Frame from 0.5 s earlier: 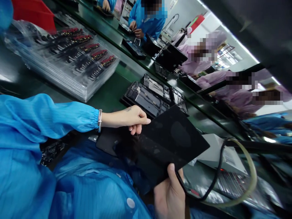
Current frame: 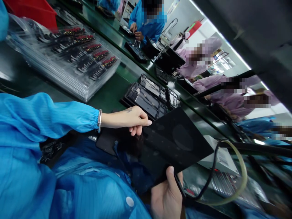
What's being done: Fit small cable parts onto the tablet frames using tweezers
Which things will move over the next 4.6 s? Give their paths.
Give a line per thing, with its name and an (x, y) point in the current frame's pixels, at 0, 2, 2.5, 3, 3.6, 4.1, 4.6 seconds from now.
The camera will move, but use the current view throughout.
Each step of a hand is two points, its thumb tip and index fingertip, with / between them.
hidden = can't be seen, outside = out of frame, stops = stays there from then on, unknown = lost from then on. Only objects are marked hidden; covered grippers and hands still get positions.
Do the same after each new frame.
black tablet frame with screen: (167, 152) (164, 175) (177, 179) (155, 146) (136, 142) (133, 145) (133, 145)
black tweezers: (179, 184) (159, 214) (168, 202) (186, 179) (139, 156) (165, 136) (160, 130)
left hand: (152, 123)/(142, 127) (177, 151)/(164, 145) (180, 151)/(166, 146) unknown
right hand: (168, 166)/(175, 156) (152, 197)/(154, 193) unknown

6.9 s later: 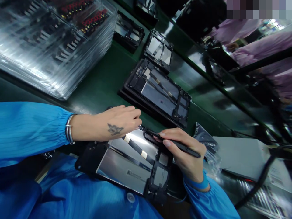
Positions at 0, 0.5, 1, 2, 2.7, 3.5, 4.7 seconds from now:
black tablet frame with screen: (127, 161) (126, 161) (126, 161) (125, 161) (124, 160) (169, 171) (238, 177)
black tweezers: (175, 144) (175, 144) (174, 144) (175, 142) (175, 144) (180, 146) (174, 156)
left hand: (132, 125)/(133, 126) (127, 124)/(131, 127) (130, 125)/(131, 127) (128, 126)/(133, 128) (131, 128)/(136, 131) (138, 128)/(150, 126) (139, 128)/(155, 127)
right hand: (163, 139)/(161, 137) (163, 139)/(160, 137) (163, 138)/(161, 137) (164, 138)/(161, 136) (165, 139)/(162, 136) (164, 141)/(162, 140) (171, 156)/(158, 153)

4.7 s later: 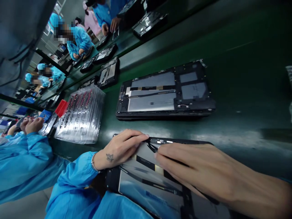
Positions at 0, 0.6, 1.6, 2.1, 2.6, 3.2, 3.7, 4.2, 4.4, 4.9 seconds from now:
black tablet frame with screen: (157, 179) (151, 198) (123, 170) (123, 170) (123, 170) (123, 170) (138, 190) (126, 190) (116, 199) hidden
black tweezers: (178, 167) (211, 143) (207, 127) (206, 121) (203, 112) (214, 138) outside (151, 217) outside hidden
black tablet frame with screen: (109, 73) (109, 73) (109, 73) (106, 58) (102, 39) (152, 82) stops
right hand: (165, 167)/(153, 167) (177, 138)/(174, 142) unknown

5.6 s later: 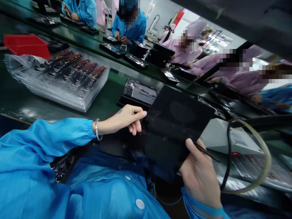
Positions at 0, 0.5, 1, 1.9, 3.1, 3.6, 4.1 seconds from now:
black tablet frame with screen: (176, 133) (164, 133) (173, 134) (183, 146) (180, 150) (193, 149) (158, 148)
black tweezers: (204, 151) (194, 147) (201, 155) (197, 165) (194, 164) (207, 167) (170, 158)
left hand: (150, 112)/(141, 120) (144, 113)/(138, 120) (150, 113)/(139, 121) (160, 129)/(147, 134) (158, 129)/(145, 134) (166, 133)/(151, 134) (136, 113)/(132, 107)
right hand: (186, 137)/(189, 131) (177, 135)/(178, 128) (181, 141)/(185, 133) (184, 150)/(179, 145) (182, 150)/(177, 144) (195, 151)/(190, 145) (157, 163)/(148, 154)

